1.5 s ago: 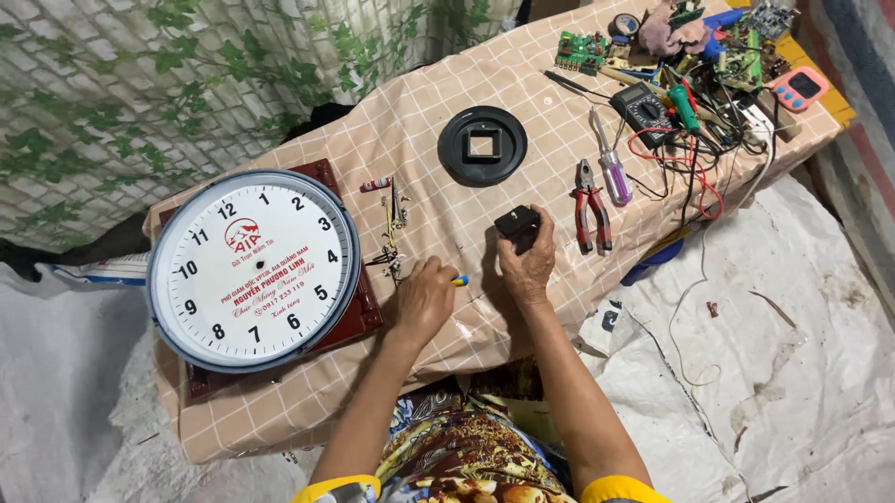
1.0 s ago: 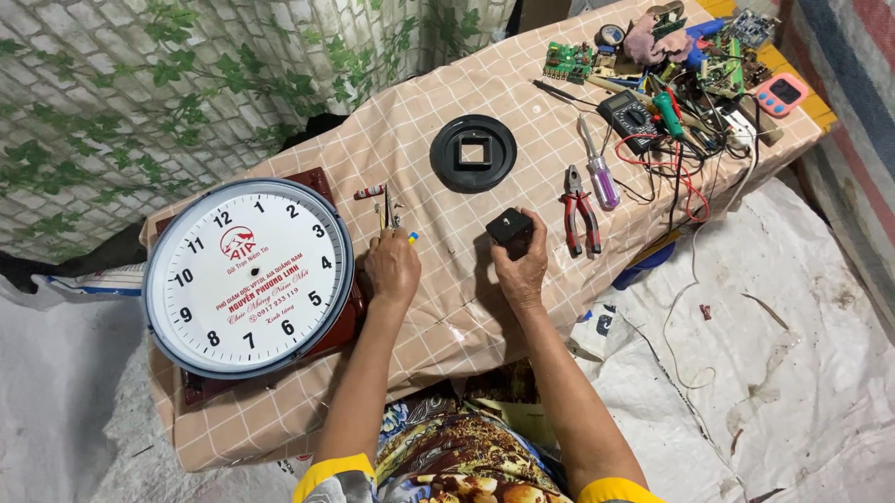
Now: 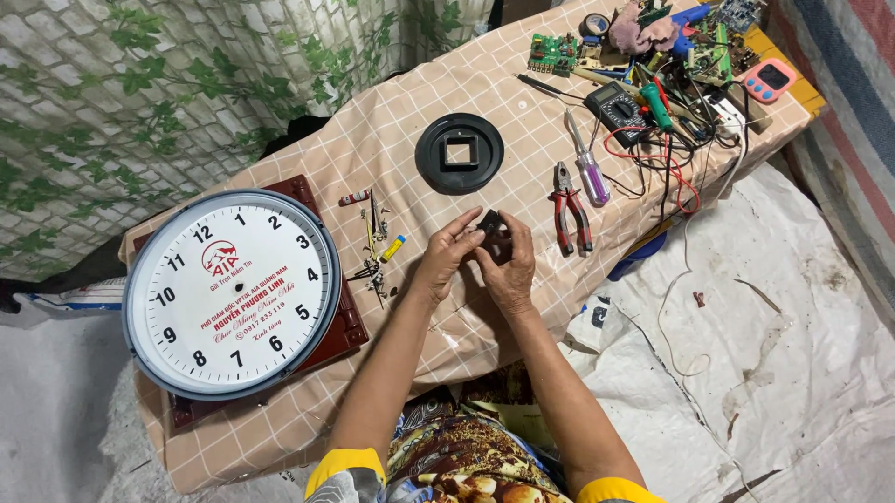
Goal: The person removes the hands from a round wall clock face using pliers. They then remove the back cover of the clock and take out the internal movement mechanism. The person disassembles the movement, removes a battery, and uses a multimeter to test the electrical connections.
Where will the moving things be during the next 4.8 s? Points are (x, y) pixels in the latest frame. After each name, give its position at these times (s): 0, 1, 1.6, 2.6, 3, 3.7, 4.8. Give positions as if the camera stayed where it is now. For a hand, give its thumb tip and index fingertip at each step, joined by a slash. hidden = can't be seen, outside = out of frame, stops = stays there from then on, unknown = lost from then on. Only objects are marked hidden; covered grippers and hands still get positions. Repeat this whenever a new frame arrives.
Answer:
black square clock movement case: (494, 232) (470, 238) stops
left hand: (487, 235)/(481, 207) (463, 221)/(482, 213) (461, 222)/(478, 213) (462, 224)/(479, 216) (463, 222)/(482, 220) (466, 222)/(484, 218) (456, 212)/(466, 231)
right hand: (471, 246)/(499, 211) (453, 256)/(480, 222) (454, 257)/(479, 221) stops

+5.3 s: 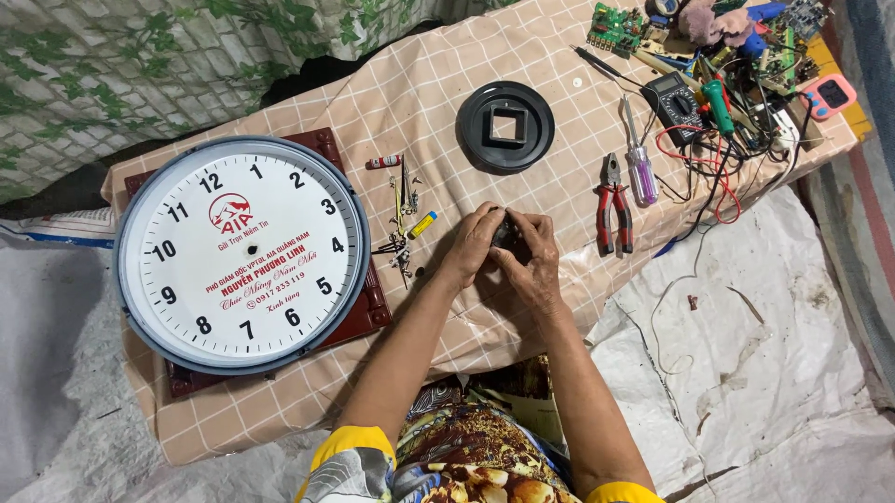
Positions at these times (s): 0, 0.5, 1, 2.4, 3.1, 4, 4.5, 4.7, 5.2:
black square clock movement case: (505, 232) (505, 231) (507, 220) (518, 221) (516, 226) (508, 214) (511, 216) stops
left hand: (504, 207)/(511, 216) (498, 208)/(509, 215) (502, 211)/(514, 197) (499, 217)/(511, 206) (499, 211)/(519, 205) (519, 237)/(520, 186) (509, 238)/(524, 187) (508, 240)/(519, 183) (509, 240)/(527, 189)
right hand: (487, 251)/(505, 210) (484, 252)/(508, 209) (498, 240)/(525, 199) (498, 235)/(536, 198) (494, 242)/(526, 201) (500, 237)/(524, 196) (529, 224)/(524, 210) stops

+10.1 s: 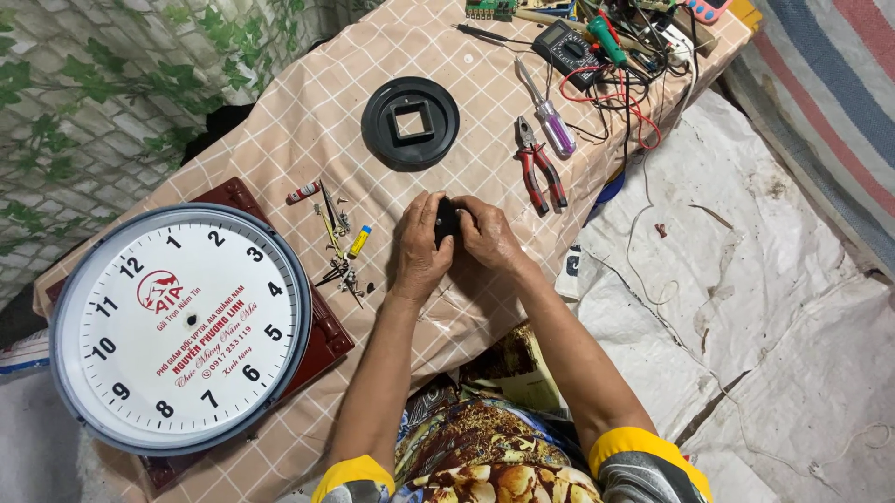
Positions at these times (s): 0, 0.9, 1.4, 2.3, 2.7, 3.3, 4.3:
black square clock movement case: (446, 219) (432, 208) (392, 196) (390, 199) (389, 198) (397, 206) (404, 202)
translucent movement cover: hidden hidden (458, 216) (437, 214) (447, 201) stops
small inner clock mechanism with coil: hidden (450, 210) (436, 218) (425, 235) stops
left hand: (448, 242)/(443, 193) (453, 224)/(425, 180) (408, 199)/(392, 176) (394, 197)/(398, 188) (391, 194)/(396, 184) (372, 199)/(397, 171) (388, 202)/(385, 178)
right hand: (462, 213)/(447, 201) (456, 233)/(449, 195) (448, 235)/(450, 196) (456, 229)/(442, 206) (458, 218)/(462, 191) (449, 214)/(469, 186) (454, 212)/(473, 187)

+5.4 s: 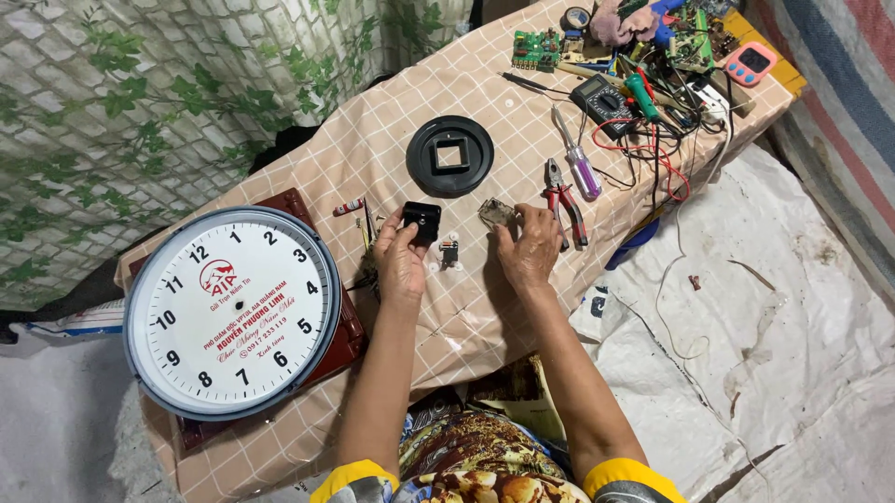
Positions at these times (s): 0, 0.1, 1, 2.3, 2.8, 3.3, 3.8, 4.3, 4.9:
black square clock movement case: (420, 222) (422, 224) (449, 154) (453, 172) stops
round black clock back cover: (449, 156) (449, 156) (449, 156) (453, 172) stops
left hand: (414, 224)/(401, 206) (417, 225)/(404, 211) (438, 142)/(432, 146) (435, 166)/(436, 165) (437, 177)/(436, 169) (449, 195)/(450, 149) (447, 193)/(447, 153) (446, 230)/(438, 190) (458, 261)/(441, 240)
right hand: (495, 229)/(516, 208) (498, 228)/(519, 209) (489, 246)/(496, 229) (469, 214)/(465, 211) (476, 227)/(478, 204) (495, 225)/(507, 208) (493, 223)/(507, 205) (511, 216)/(515, 201) (510, 227)/(514, 211)

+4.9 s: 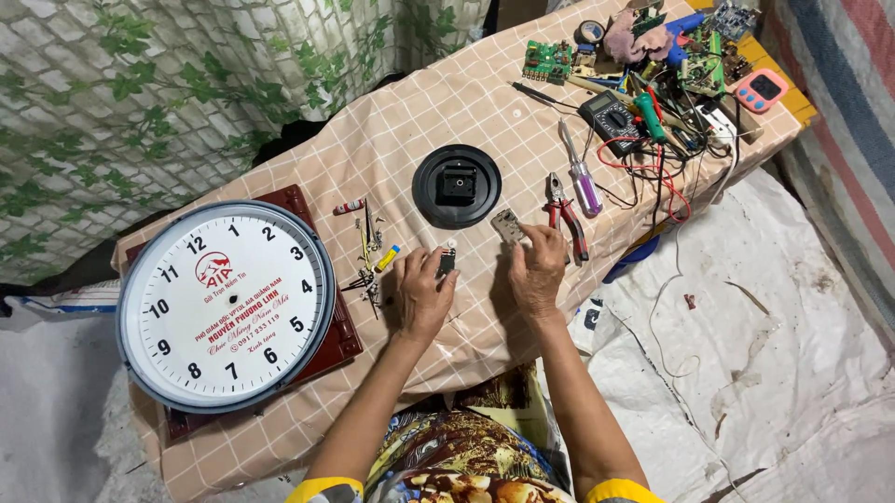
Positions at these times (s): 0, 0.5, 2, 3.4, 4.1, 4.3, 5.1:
small inner clock mechanism with coil: (446, 263) (442, 258) (442, 255) (444, 261) (443, 257) (444, 256) (418, 253)
left hand: (459, 273)/(443, 250) (444, 266)/(443, 249) (428, 262)/(434, 254) (436, 263)/(436, 250) (437, 263)/(439, 253) (438, 263)/(440, 253) (411, 257)/(408, 246)
right hand: (514, 242)/(519, 226) (475, 269)/(479, 256) (448, 258)/(454, 248) (450, 258)/(452, 257) (450, 258)/(453, 260) (450, 257)/(454, 259) (438, 271)/(443, 257)

